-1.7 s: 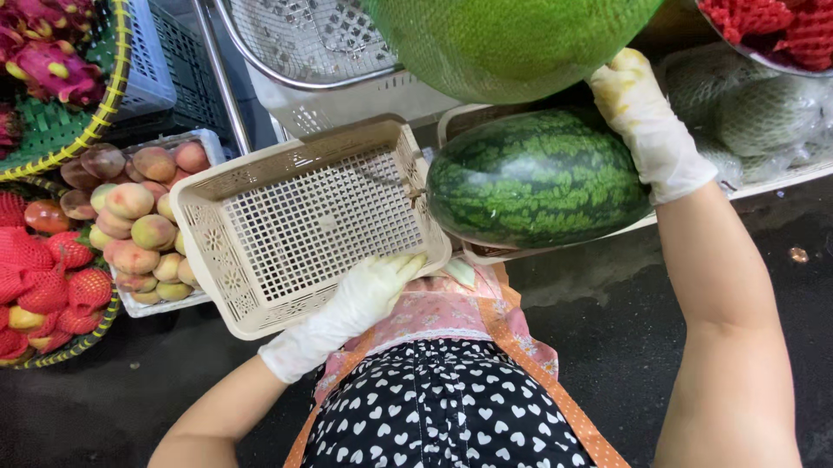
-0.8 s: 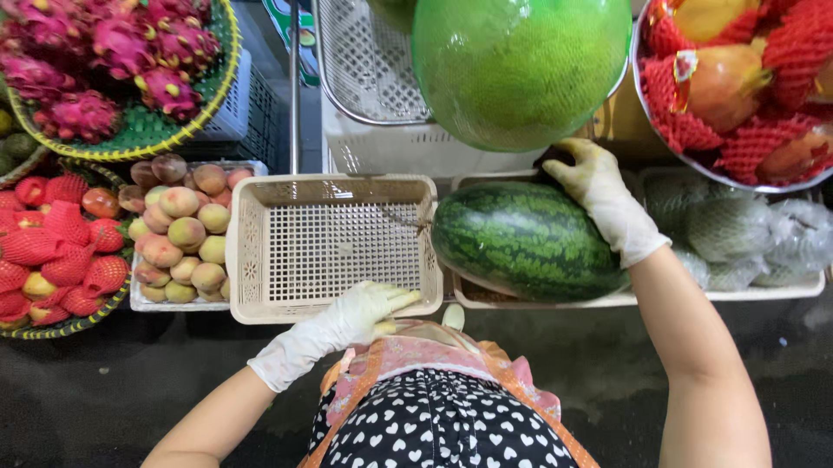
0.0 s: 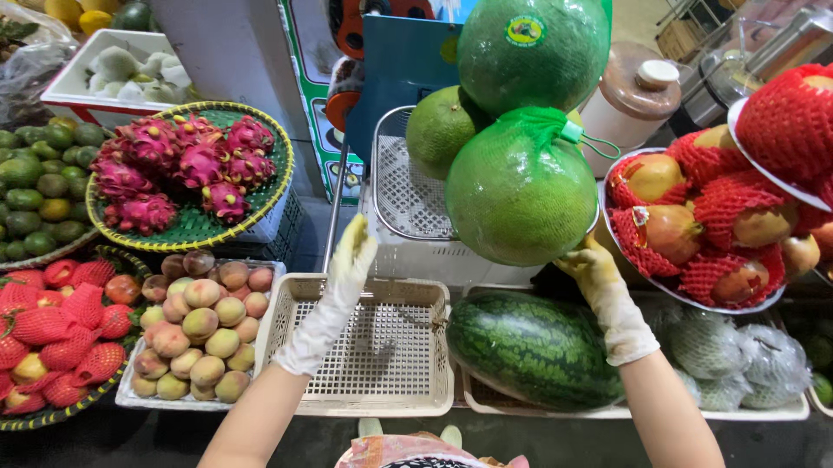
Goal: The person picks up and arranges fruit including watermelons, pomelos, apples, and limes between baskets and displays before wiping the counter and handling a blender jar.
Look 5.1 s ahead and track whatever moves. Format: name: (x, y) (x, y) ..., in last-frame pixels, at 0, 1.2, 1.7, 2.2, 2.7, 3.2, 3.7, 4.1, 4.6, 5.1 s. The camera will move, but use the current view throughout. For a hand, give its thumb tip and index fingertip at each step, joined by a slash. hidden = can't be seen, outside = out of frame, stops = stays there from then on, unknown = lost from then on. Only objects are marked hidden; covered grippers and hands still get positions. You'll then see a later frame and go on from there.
metal mesh tray of pomelos: (479, 175) (466, 144) (472, 145) (479, 139) (487, 138) (501, 145) (501, 145) (501, 145) (501, 145) hidden
maroon cloth: (552, 277) (552, 277) (552, 277) (552, 277) (552, 277) (552, 277) (562, 262) (579, 262) outside outside
left hand: (374, 244)/(361, 218) (374, 186)/(367, 138) (368, 189)/(370, 168) (374, 184)/(363, 145) (369, 168)/(379, 168) (368, 162)/(369, 150) (320, 231)/(313, 209) (401, 350)/(418, 327) outside/(581, 449) outside
right hand: (571, 256)/(565, 230) (552, 193)/(558, 178) (547, 203)/(555, 182) (548, 195)/(553, 178) (553, 197)/(551, 180) (562, 226)/(562, 212) (562, 275)/(559, 254) (583, 273)/(587, 261) outside outside

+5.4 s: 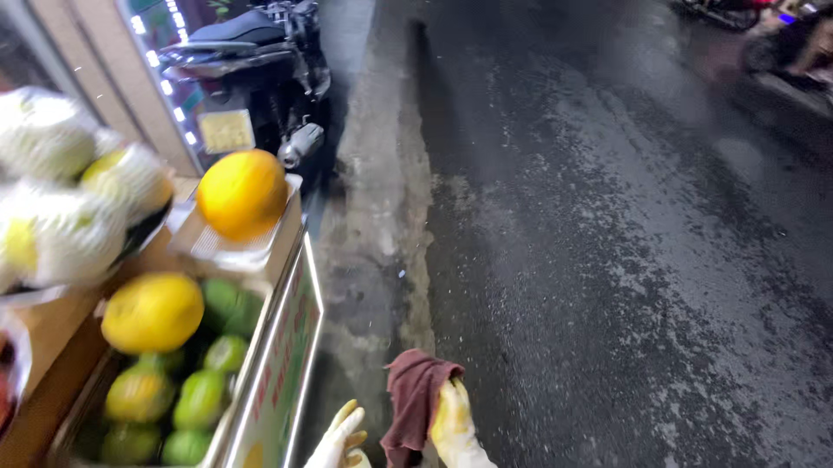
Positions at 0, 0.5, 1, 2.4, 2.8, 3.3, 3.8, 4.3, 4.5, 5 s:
maroon cloth: (414, 400) (399, 243) (322, 140) (114, 93) (64, 111) outside outside outside outside outside
left hand: (358, 414)/(355, 406) (366, 263)/(378, 276) (306, 185)/(321, 195) (110, 79)/(123, 102) (35, 101)/(36, 120) outside outside outside outside outside
right hand: (452, 379)/(436, 372) (419, 229)/(409, 230) (337, 122)/(324, 126) (114, 95)/(107, 106) (54, 109)/(54, 120) outside outside outside outside outside

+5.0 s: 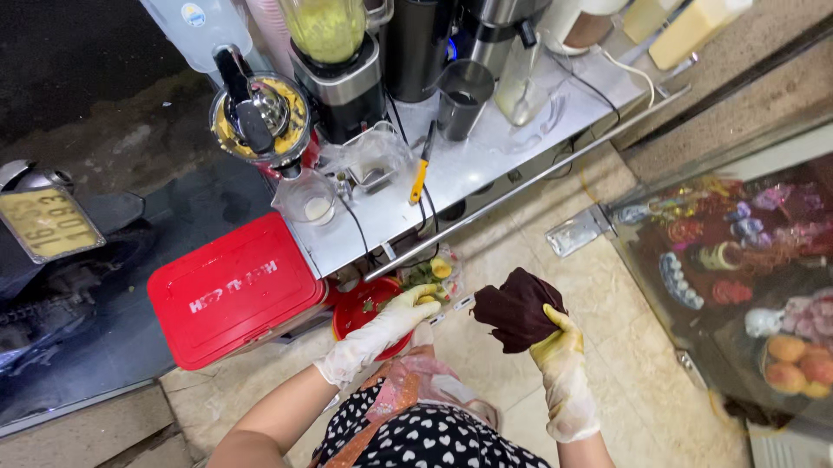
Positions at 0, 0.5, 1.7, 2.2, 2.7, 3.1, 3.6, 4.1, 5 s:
maroon cloth: (518, 309) (505, 179) (499, 161) (499, 161) (513, 191) (511, 194) (488, 158) stops
yellow-handled knife: (422, 166) (422, 166) (422, 166) (422, 166) (422, 166) (422, 166) (453, 176) (481, 12) outside
left hand: (441, 306)/(441, 286) (397, 244)/(375, 218) (385, 223)/(355, 208) (379, 240)/(374, 237) (481, 317)/(473, 314) (475, 315)/(467, 318) (396, 198)/(364, 196) (389, 180)/(370, 175) (365, 81)/(317, 56)
right hand: (546, 309)/(536, 297) (520, 191)/(525, 166) (477, 201)/(465, 188) (503, 227)/(492, 215) (515, 220)/(514, 219) (510, 219)/(510, 217) (455, 214)/(446, 197) (483, 60)/(477, 50) outside

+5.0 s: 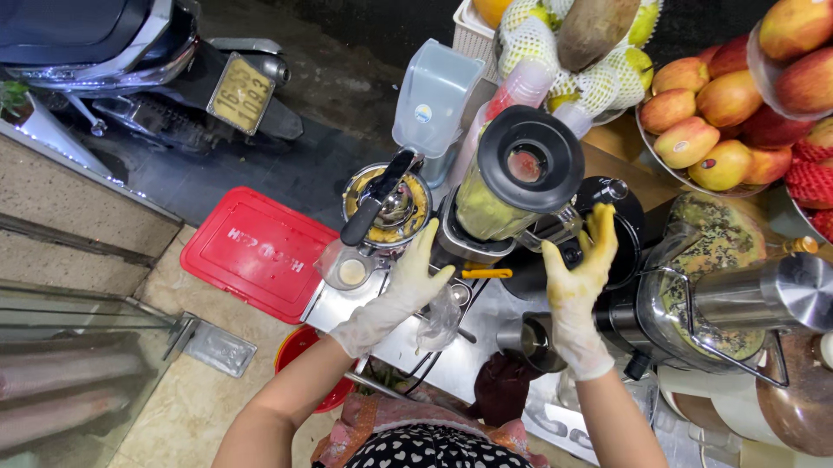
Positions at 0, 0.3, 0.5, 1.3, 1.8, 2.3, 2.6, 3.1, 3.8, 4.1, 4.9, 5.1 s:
blender jar with black lid: (515, 178) (507, 164) (509, 162) (435, 308) (482, 347) (523, 373) stops
citrus juicer press lever: (379, 199) (379, 199) (379, 199) (379, 199) (379, 199) (379, 199) (403, 173) (454, 79) (474, 107) stops
steel juicer strainer bowl with pulp: (387, 208) (387, 208) (387, 208) (387, 208) (387, 208) (387, 208) (387, 208) (387, 208) (425, 200) (433, 194) (420, 244) (405, 301)
small clear measuring cup: (346, 266) (346, 266) (346, 266) (346, 266) (346, 266) (346, 266) (346, 266) (346, 266) (346, 266) (391, 259) (399, 314) (388, 359)
left hand: (449, 269)/(431, 222) (479, 226)/(446, 169) (483, 224)/(448, 162) (426, 354)/(409, 308) (454, 382)/(454, 317) (403, 278)/(371, 239) (396, 205)/(390, 178) (491, 26)/outside (366, 229)/(352, 206) (381, 271)/(378, 259) (377, 307)/(376, 298) (366, 337)/(378, 342)
right hand: (546, 245)/(598, 210) (553, 190)/(550, 159) (553, 186)/(548, 160) (485, 336)/(483, 294) (509, 387)/(519, 361) (541, 407)/(541, 355) (574, 324)/(570, 288) (538, 250)/(526, 231) (431, 256)/(428, 232) (415, 239)/(419, 229) (424, 311)/(419, 299) (417, 377)/(408, 366)

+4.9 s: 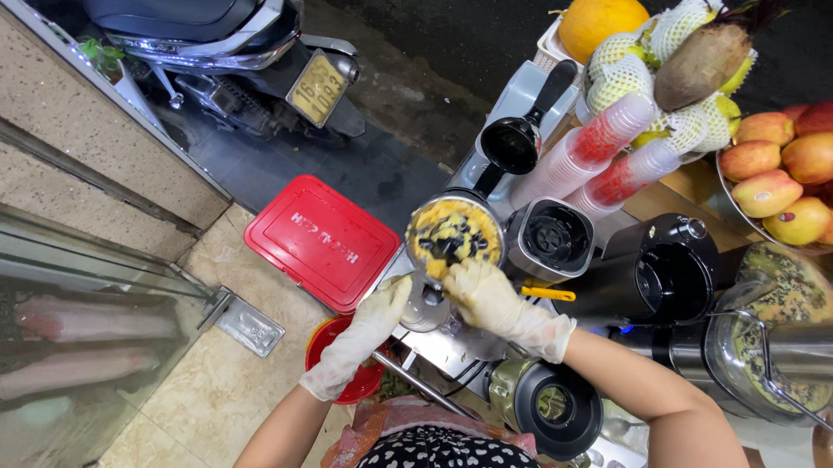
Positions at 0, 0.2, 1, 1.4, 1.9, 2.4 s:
blender jar with black lid: (547, 403) (547, 403) (547, 403) (524, 389) outside (244, 384)
steel juicer strainer bowl with pulp: (456, 238) (430, 302) (420, 384) (411, 434) outside outside
small clear measuring cup: (422, 303) (404, 359) hidden hidden hidden hidden
left hand: (407, 287)/(405, 281) (393, 312)/(400, 321) (378, 384)/(385, 394) (379, 451)/(390, 444) outside outside
right hand: (454, 296)/(452, 284) (437, 356)/(431, 344) (579, 420)/(572, 415) (546, 409)/(540, 396) (470, 386)/(474, 406) (215, 316)/(251, 317)

